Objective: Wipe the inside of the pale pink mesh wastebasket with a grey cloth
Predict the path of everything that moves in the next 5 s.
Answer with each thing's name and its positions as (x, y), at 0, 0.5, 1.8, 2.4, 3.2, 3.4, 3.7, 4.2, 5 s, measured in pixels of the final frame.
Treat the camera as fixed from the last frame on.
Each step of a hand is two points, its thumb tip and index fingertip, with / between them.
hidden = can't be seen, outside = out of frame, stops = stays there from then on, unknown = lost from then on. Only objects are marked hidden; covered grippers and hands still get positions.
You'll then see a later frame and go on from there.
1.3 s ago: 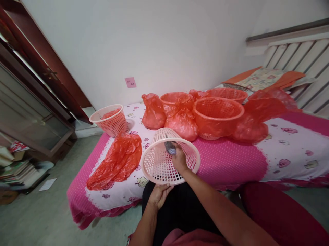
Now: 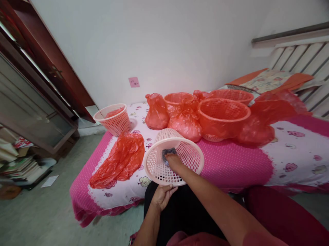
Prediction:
grey cloth: (168, 154) (169, 160) (172, 175) (171, 179) (169, 179) (168, 180) (169, 178) (168, 179) (175, 178)
left hand: (173, 185)/(170, 174) (173, 185)/(171, 176) (175, 188)/(173, 176) (174, 185)/(174, 179) (171, 182)/(171, 177) (171, 183)/(171, 178) (172, 183)/(170, 176) (170, 180)/(171, 177) (177, 186)/(177, 179)
right hand: (164, 163)/(165, 158) (171, 166)/(166, 161) (175, 186)/(167, 175) (176, 194)/(166, 180) (175, 197)/(164, 179) (175, 196)/(165, 179) (175, 190)/(166, 178) (173, 194)/(165, 177) (177, 178)/(172, 173)

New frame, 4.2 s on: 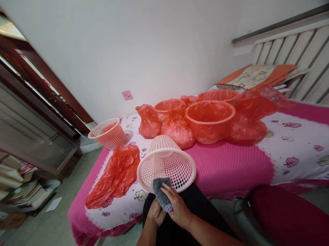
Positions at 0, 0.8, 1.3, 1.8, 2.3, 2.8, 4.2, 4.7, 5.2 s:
grey cloth: (162, 191) (169, 190) (171, 205) (169, 205) (174, 159) (167, 161) (169, 164) (170, 169) (171, 175)
left hand: (166, 192)/(167, 188) (172, 197)/(172, 190) (167, 194)/(170, 189) (166, 192)/(169, 188) (169, 193)/(169, 190) stops
right hand: (168, 207)/(159, 189) (170, 189)/(166, 184) (174, 194)/(169, 198) (172, 198)/(166, 195) (173, 160)/(173, 155) (168, 165)/(162, 161) (173, 173)/(167, 166) (174, 179)/(167, 169) (175, 185)/(168, 176)

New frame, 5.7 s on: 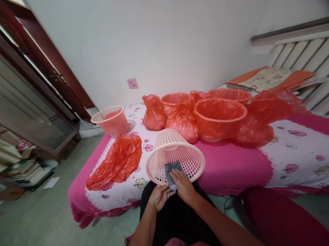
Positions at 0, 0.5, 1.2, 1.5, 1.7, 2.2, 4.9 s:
grey cloth: (173, 172) (174, 179) (176, 190) (175, 190) (173, 190) (178, 205) (169, 179)
left hand: (170, 183)/(170, 180) (172, 190)/(172, 179) (172, 191)/(173, 180) (172, 188)/(172, 180) (172, 187)/(171, 181) (175, 188)/(174, 182) (170, 181)/(170, 177)
right hand: (176, 182)/(170, 172) (178, 188)/(170, 179) (180, 203)/(171, 190) (181, 204)/(171, 189) (178, 205)/(170, 188) (183, 197)/(178, 196) (171, 175)/(168, 170)

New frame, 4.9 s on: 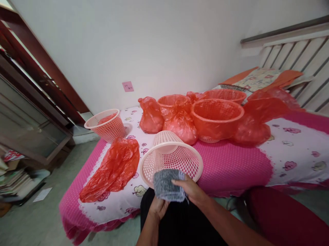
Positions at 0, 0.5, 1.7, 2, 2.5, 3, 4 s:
grey cloth: (169, 185) (167, 154) (167, 154) (168, 156) (170, 167) (170, 171) (173, 185)
left hand: (170, 187)/(170, 182) (172, 191)/(170, 181) (172, 190)/(171, 184) (171, 190)/(169, 181) (171, 190)/(169, 181) (172, 190)/(171, 184) (174, 195)/(173, 185)
right hand: (171, 181)/(167, 175) (168, 158)/(164, 155) (161, 157)/(163, 154) (164, 165)/(165, 162) (171, 174)/(166, 171) (177, 184)/(167, 169) (178, 198)/(168, 188)

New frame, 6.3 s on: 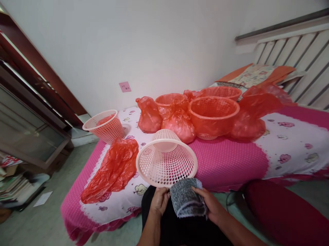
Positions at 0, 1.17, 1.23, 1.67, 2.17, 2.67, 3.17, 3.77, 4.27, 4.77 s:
grey cloth: (187, 197) (180, 193) (180, 194) (181, 196) (179, 205) (167, 151) (165, 154) (167, 156) (168, 160) (170, 168)
left hand: (170, 188)/(169, 179) (167, 182)/(171, 181) (166, 182)/(170, 181) (170, 184)/(171, 183) unknown
right hand: (190, 188)/(187, 187) (182, 185)/(179, 185) (182, 185)/(179, 185) (183, 188)/(180, 189) (184, 200)/(177, 193) (170, 154)/(163, 147) (167, 160)/(163, 155) (168, 163)/(164, 158) (170, 169)/(165, 162) (170, 174)/(166, 171)

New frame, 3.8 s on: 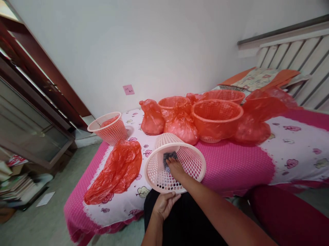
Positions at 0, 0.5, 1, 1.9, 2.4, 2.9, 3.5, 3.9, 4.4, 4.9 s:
grey cloth: (170, 159) (171, 163) (173, 171) (175, 187) (176, 191) (182, 206) (187, 195) (185, 198) (181, 200) (195, 210)
right hand: (171, 165)/(166, 160) (173, 171)/(168, 164) (173, 177)/(169, 174) (180, 199)/(170, 189) (182, 199)/(172, 189) (191, 202)/(186, 196) (191, 189)/(190, 187) (188, 191)/(187, 190) (185, 195)/(183, 193) (203, 207)/(198, 201)

